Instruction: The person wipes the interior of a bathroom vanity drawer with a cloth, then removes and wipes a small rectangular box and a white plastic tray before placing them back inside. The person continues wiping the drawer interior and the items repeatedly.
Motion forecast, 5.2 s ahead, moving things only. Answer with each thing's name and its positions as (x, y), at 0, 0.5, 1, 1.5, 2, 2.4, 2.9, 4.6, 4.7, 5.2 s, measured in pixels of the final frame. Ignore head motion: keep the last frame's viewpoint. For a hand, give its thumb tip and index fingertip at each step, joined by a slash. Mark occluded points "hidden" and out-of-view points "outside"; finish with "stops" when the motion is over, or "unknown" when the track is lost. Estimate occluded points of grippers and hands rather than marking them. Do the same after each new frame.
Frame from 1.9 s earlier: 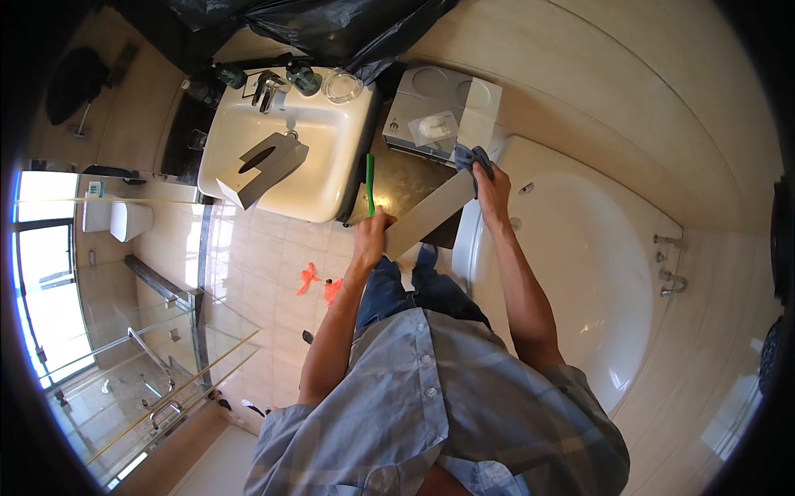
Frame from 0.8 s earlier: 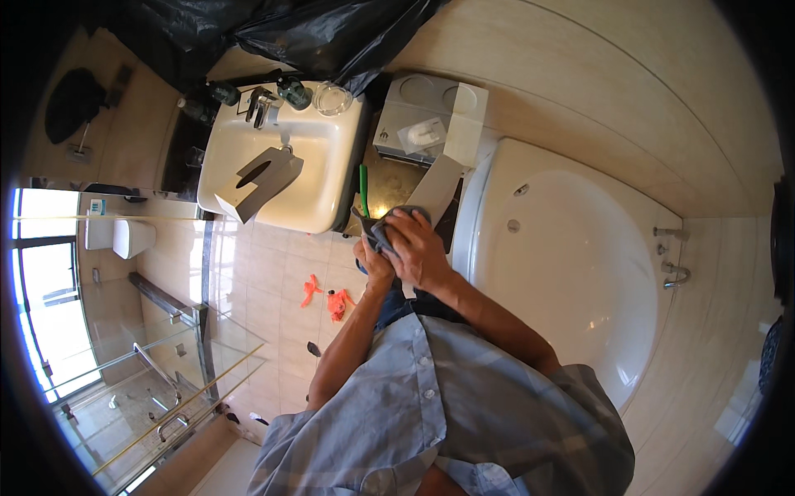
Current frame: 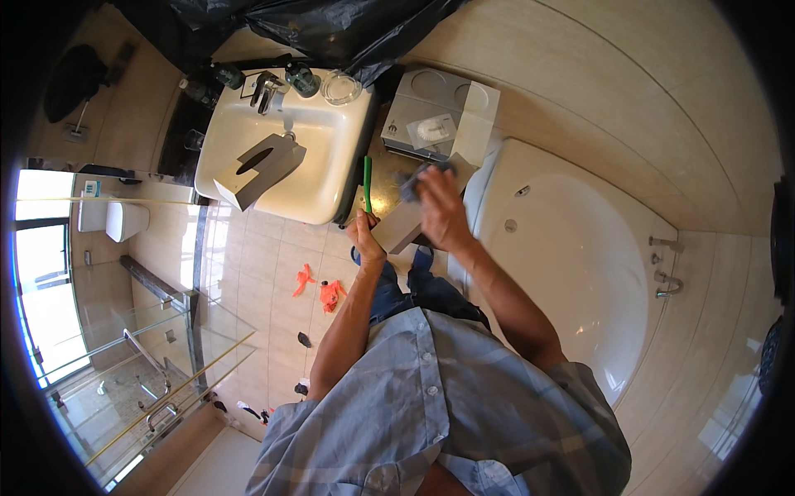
shallow gray-beige drawer tray: (417, 208) (435, 202) (447, 200) (433, 213) (454, 189) (414, 207) (433, 191) (394, 246) stops
dark blue-gray cloth: (422, 181) (480, 154) (495, 164) (500, 193) (425, 205) (437, 177) (397, 204) (413, 182) (402, 188) (419, 203)
left hand: (358, 209)/(373, 227) (389, 206)/(384, 214) (418, 189)/(406, 198) (476, 218)/(459, 223) (406, 212)/(409, 217) (361, 215)/(379, 230) (366, 211)/(382, 218) (332, 220)/(353, 223) stops
right hand: (427, 202)/(422, 186) (484, 154)/(479, 147) (501, 167)/(495, 159) (506, 196)/(503, 187) (416, 222)/(425, 199) (438, 191)/(443, 170) (409, 220)/(406, 201) (408, 197)/(408, 177) (406, 201)/(407, 181) (430, 220)/(421, 201)

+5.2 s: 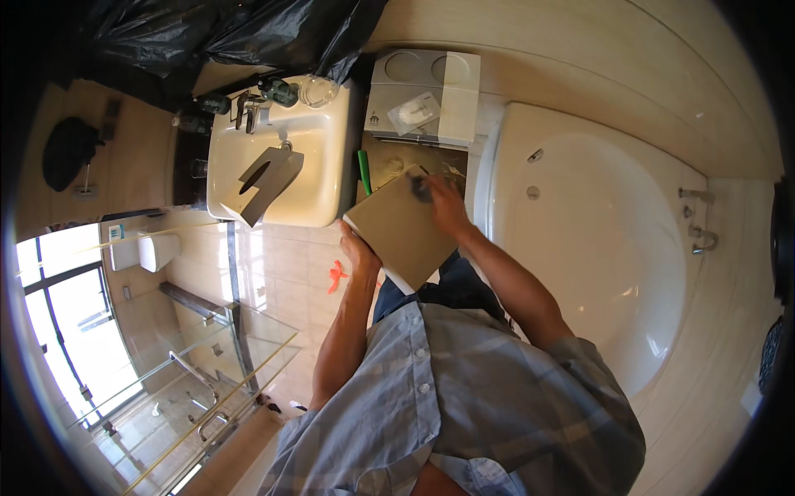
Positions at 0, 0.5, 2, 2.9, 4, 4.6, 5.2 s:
shallow gray-beige drawer tray: (405, 229) (414, 219) (419, 214) (427, 213) (424, 191) (412, 199) (406, 215)
dark blue-gray cloth: (421, 188) (411, 229) (366, 196) (471, 225) (421, 180) (428, 158) (469, 164)
left hand: (337, 220)/(359, 213) (343, 219)/(363, 206) (350, 223)/(368, 209) (397, 207)/(400, 212) (394, 219)/(390, 222) (377, 209)/(372, 229) (390, 227)/(385, 235)
right hand: (436, 204)/(423, 185) (432, 244)/(412, 229) (381, 200)/(372, 189) (473, 227)/(470, 219) (428, 204)/(420, 181) (434, 181)/(436, 160) (471, 159)/(474, 158)

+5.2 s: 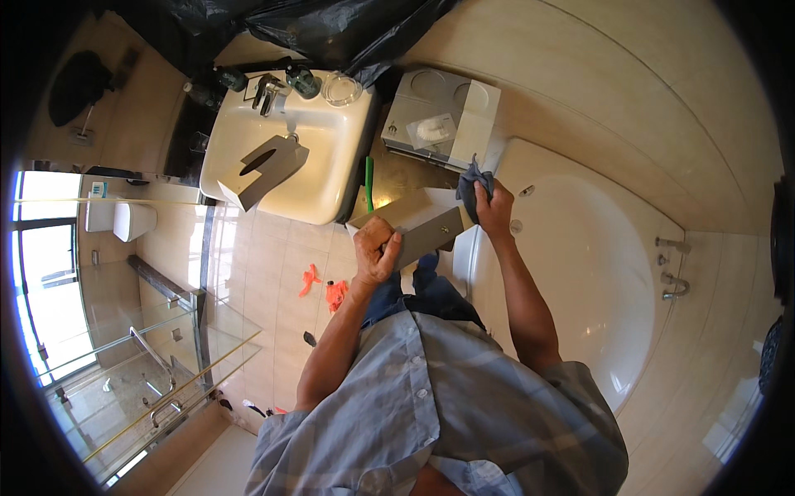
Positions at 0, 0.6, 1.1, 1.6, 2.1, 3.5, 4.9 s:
dark blue-gray cloth: (473, 187) (439, 249) (434, 246) (403, 240) (392, 236) (425, 187) (429, 204)
left hand: (397, 234)/(389, 241) (401, 229)/(388, 228) (391, 218)/(385, 231) (382, 217)/(382, 228) (370, 214)/(382, 220) (398, 249)/(391, 237) (386, 223)/(386, 225)
right hand: (477, 183)/(479, 182) (433, 255)/(441, 250) (429, 259)/(434, 260) (396, 221)/(394, 222) (389, 238)/(394, 238) (425, 202)/(420, 188) (430, 217)/(434, 209)

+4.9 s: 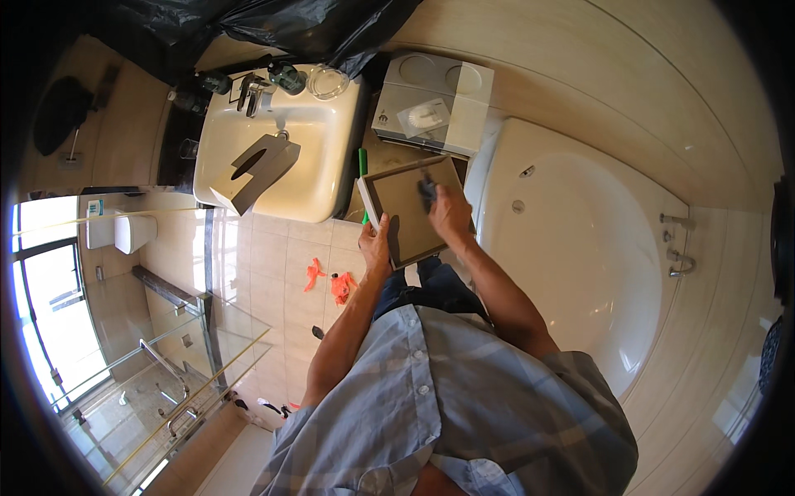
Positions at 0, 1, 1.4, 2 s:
dark blue-gray cloth: (427, 192) (389, 204) (445, 160) (489, 229)
right hand: (430, 205)/(433, 197) (393, 216)/(385, 205) (441, 179)/(444, 179) (483, 223)/(489, 223)

